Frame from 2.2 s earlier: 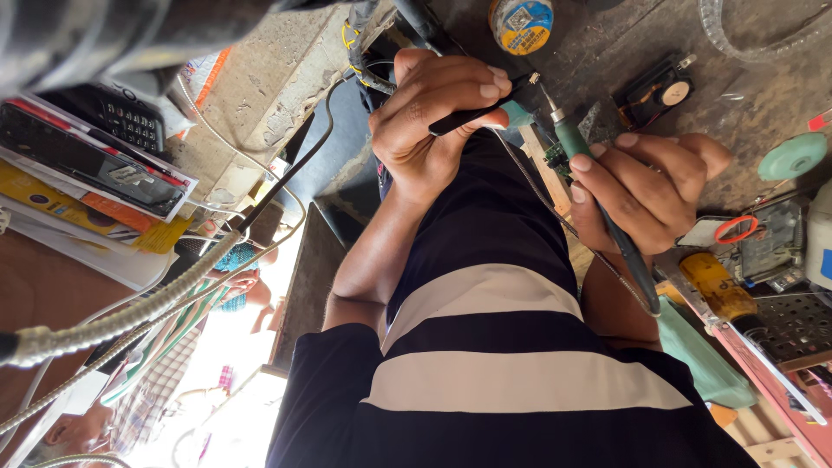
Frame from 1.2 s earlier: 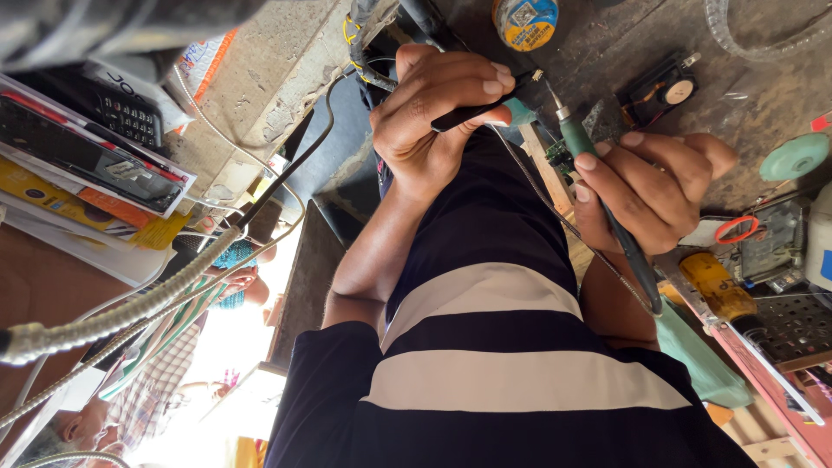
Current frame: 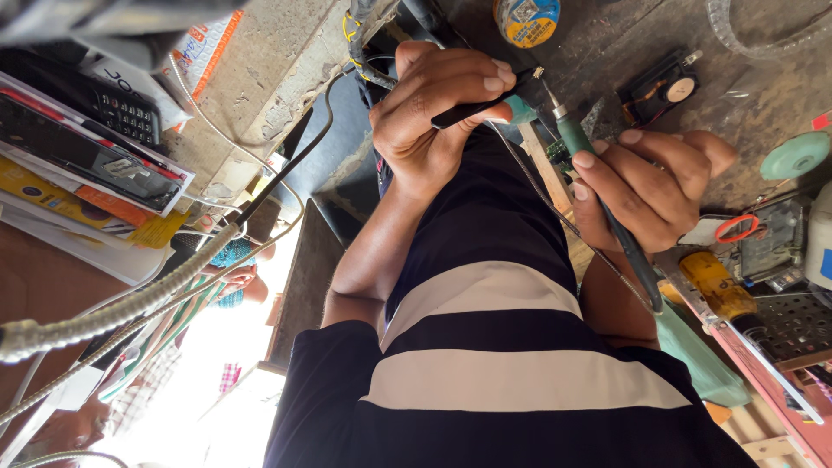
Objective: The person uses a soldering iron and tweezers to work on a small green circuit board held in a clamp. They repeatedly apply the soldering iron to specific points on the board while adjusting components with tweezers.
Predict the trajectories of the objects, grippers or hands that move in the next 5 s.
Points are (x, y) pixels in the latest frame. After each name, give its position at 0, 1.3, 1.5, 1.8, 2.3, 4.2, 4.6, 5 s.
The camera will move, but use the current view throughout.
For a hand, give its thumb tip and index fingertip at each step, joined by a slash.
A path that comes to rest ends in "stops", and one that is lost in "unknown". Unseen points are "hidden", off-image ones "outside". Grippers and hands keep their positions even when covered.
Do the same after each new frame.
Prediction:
green-handled soldering iron: (597, 179) (592, 178) (592, 178) (592, 177) (637, 192) hidden hidden hidden
black tweezers: (478, 104) (477, 103) (477, 103) (476, 104) (472, 96) (175, 302) (151, 300) (164, 301)
right hand: (576, 174)/(576, 158) (570, 174)/(573, 151) (569, 174)/(572, 151) (576, 178)/(573, 148) (619, 198)/(627, 184) unknown

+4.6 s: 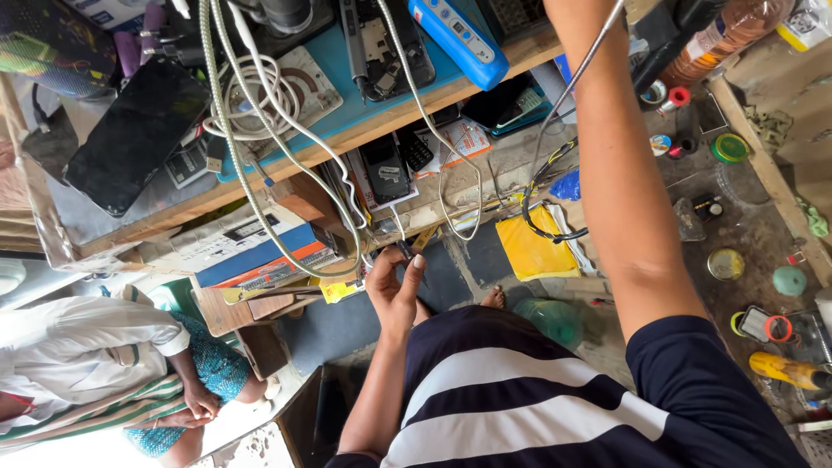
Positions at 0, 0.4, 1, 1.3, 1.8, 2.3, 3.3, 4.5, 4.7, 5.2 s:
black tweezers: (408, 254) (427, 252) (629, 288) (712, 320) (769, 339) (771, 303) (762, 320) (726, 293) stops
black hot air gun: (676, 42) (676, 42) (676, 42) (676, 42) (685, 66) (707, 49) (567, 246) (619, 273) stops
left hand: (421, 261)/(416, 257) (441, 260)/(436, 254) (633, 235)/(641, 201) (677, 91)/(657, 66) (688, 90)/(676, 73) (711, 89)/(686, 76) (599, 264)/(586, 251) (616, 286)/(615, 271) stops

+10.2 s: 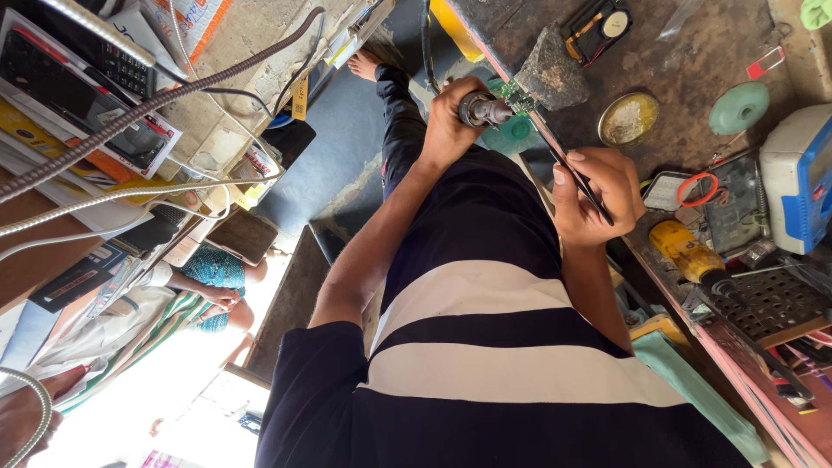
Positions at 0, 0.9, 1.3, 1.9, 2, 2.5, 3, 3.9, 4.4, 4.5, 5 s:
black tweezers: (572, 169) (572, 170) (568, 170) (567, 170) (567, 170) (664, 228) (709, 34) (734, 59) stops
black hot air gun: (480, 109) (477, 106) (477, 105) (480, 106) (480, 107) (470, 113) (456, 106) (493, 114) (483, 114) (487, 111) (490, 99)
left hand: (501, 112)/(487, 103) (491, 113)/(486, 100) (496, 115)/(485, 97) (495, 117)/(487, 98) (495, 118)/(487, 100) (485, 116)/(479, 103) (483, 111)/(471, 90) (534, 114)/(518, 114) (511, 114)/(501, 107) (511, 114)/(505, 103) (500, 111)/(492, 91)
right hand: (558, 164)/(578, 156) (559, 168)/(578, 157) (560, 172)/(573, 155) (560, 173)/(571, 157) (561, 171)/(573, 156) (663, 182)/(675, 167) (754, 108)/(817, 69) outside outside outside (601, 293)/(598, 282)

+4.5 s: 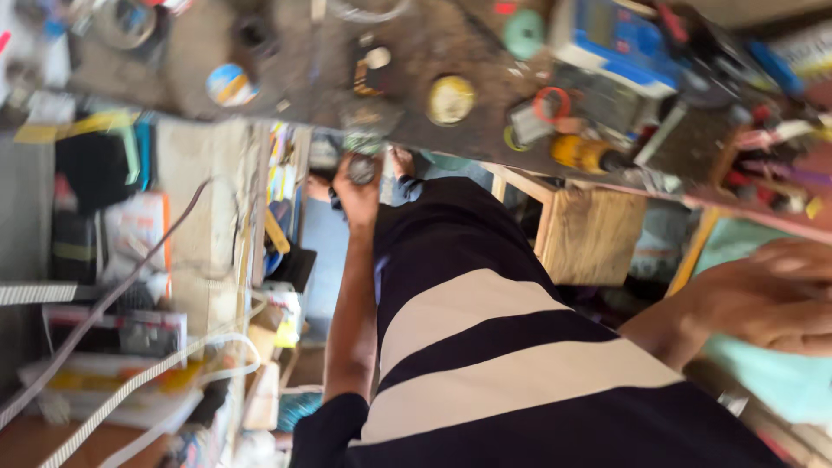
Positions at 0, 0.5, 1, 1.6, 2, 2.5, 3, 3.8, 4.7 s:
black hot air gun: (361, 169) (357, 160) (356, 163) (354, 160) (356, 159) (358, 156) stops
silver tweezers: hidden (490, 219) (409, 163) (411, 157) (358, 153) (224, 113) (232, 110) (256, 82) (275, 87)
left hand: (380, 159)/(370, 155) (371, 162)/(354, 154) (368, 163)/(350, 155) (368, 157)/(350, 151) stops
right hand: (802, 269)/(776, 252) (473, 257)/(466, 250) (391, 162)/(393, 151) (394, 157)/(397, 145) (338, 158)/(340, 141) (239, 121)/(228, 111) (247, 115)/(239, 108) (249, 104)/(240, 92) (253, 100)/(249, 91)

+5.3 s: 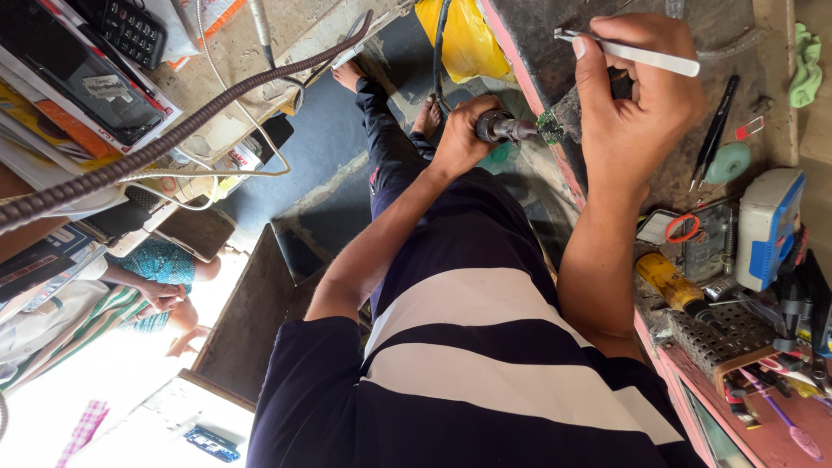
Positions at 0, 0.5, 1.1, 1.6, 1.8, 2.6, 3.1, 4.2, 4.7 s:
silver tweezers: (629, 52) (630, 51) (634, 205) (607, 213) stops
tiny metal component: (558, 32) (565, 30) (570, 136) hidden hidden hidden hidden hidden hidden
right hand: (585, 39)/(601, 27) (589, 36)/(602, 25) (601, 169)/(621, 168) (580, 189)/(598, 188) stops

